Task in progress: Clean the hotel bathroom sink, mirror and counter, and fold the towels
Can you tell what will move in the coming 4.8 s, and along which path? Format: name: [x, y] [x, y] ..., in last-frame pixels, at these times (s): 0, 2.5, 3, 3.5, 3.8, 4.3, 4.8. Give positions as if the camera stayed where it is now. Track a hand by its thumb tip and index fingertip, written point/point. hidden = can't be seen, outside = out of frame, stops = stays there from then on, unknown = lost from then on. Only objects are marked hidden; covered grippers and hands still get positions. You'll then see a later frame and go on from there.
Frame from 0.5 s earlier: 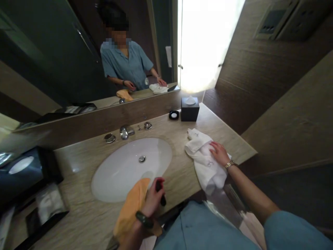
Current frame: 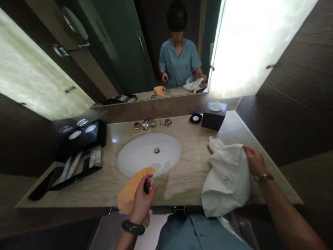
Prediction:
orange cleaning cloth: [132, 192] [144, 121] [139, 125] [135, 128] [133, 133] [126, 130] [112, 189]
white hand towel: [219, 149] [204, 148] stops
white hand towel: [228, 182] hidden hidden hidden hidden hidden [227, 148]
small black tube: [147, 186] hidden hidden [103, 197] [81, 226] [82, 218] [84, 211]
right hand: [241, 146]/[240, 151] [139, 115]/[141, 117] unknown

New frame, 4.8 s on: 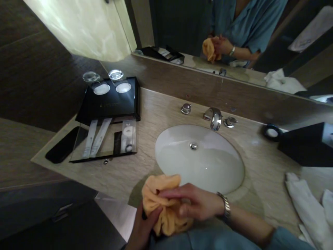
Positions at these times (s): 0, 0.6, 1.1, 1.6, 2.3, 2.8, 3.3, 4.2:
orange cleaning cloth: [163, 203] [134, 188] [133, 187] [134, 187] [134, 180] [138, 178] [150, 191] [150, 191]
small black tube: [122, 214] [122, 200] [121, 198] [122, 195] [123, 188] [117, 187] [181, 109] [130, 153]
left hand: [155, 203]/[150, 192] [135, 189]/[125, 184] [135, 187]/[124, 185] [136, 185]/[123, 185] [137, 178]/[124, 178] [135, 181]/[113, 167] [187, 112]/[181, 107] [147, 134]/[140, 122]
right hand: [178, 211]/[163, 195] [184, 110]/[180, 107] [196, 129]/[193, 129] [186, 145]/[189, 149] [202, 154]/[205, 154] [181, 146]/[182, 145] unknown

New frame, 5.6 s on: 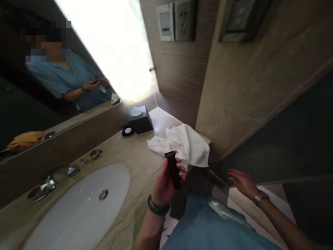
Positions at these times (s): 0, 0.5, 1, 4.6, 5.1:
small black tube: [173, 169] [271, 194] outside hidden hidden
left hand: [172, 158]/[175, 154] [284, 190]/[268, 187] outside unknown

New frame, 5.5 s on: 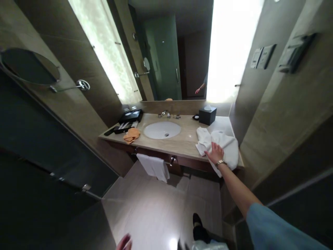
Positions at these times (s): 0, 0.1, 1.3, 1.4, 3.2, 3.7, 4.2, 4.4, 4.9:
white hand towel: [204, 141] [202, 138] [179, 129] [182, 131] [194, 142] [195, 143] [200, 136] [193, 137] [193, 136]
right hand: [202, 152]/[207, 145] [199, 150]/[202, 144] [185, 130]/[187, 135] [191, 137]/[193, 139] [212, 153]/[213, 158] [213, 138]/[216, 139] unknown

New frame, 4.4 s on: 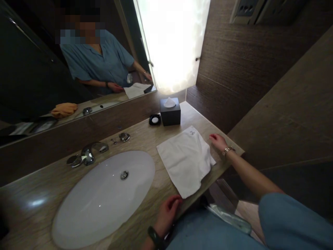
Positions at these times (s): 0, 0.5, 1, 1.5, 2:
white hand towel: [186, 160] [186, 160] [189, 162] [190, 158] [198, 152]
left hand: [177, 194]/[178, 192] [159, 146]/[159, 145] [188, 159]/[191, 151] [182, 163]/[186, 166] [190, 145]/[189, 146]
right hand: [208, 138]/[208, 138] [204, 148]/[206, 146] [199, 151]/[198, 147] [203, 168]/[197, 153] [208, 164]/[207, 159]

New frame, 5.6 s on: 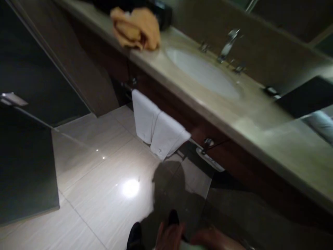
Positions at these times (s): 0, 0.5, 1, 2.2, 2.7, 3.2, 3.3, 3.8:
white hand towel: hidden outside [269, 138] [283, 135] [286, 135] [285, 130] [290, 128] [289, 124]
right hand: outside/[180, 233] outside outside [330, 136]/[321, 137] [311, 145]/[295, 136] [313, 149]/[298, 153] [316, 146]/[316, 148] [309, 132]/[296, 134]

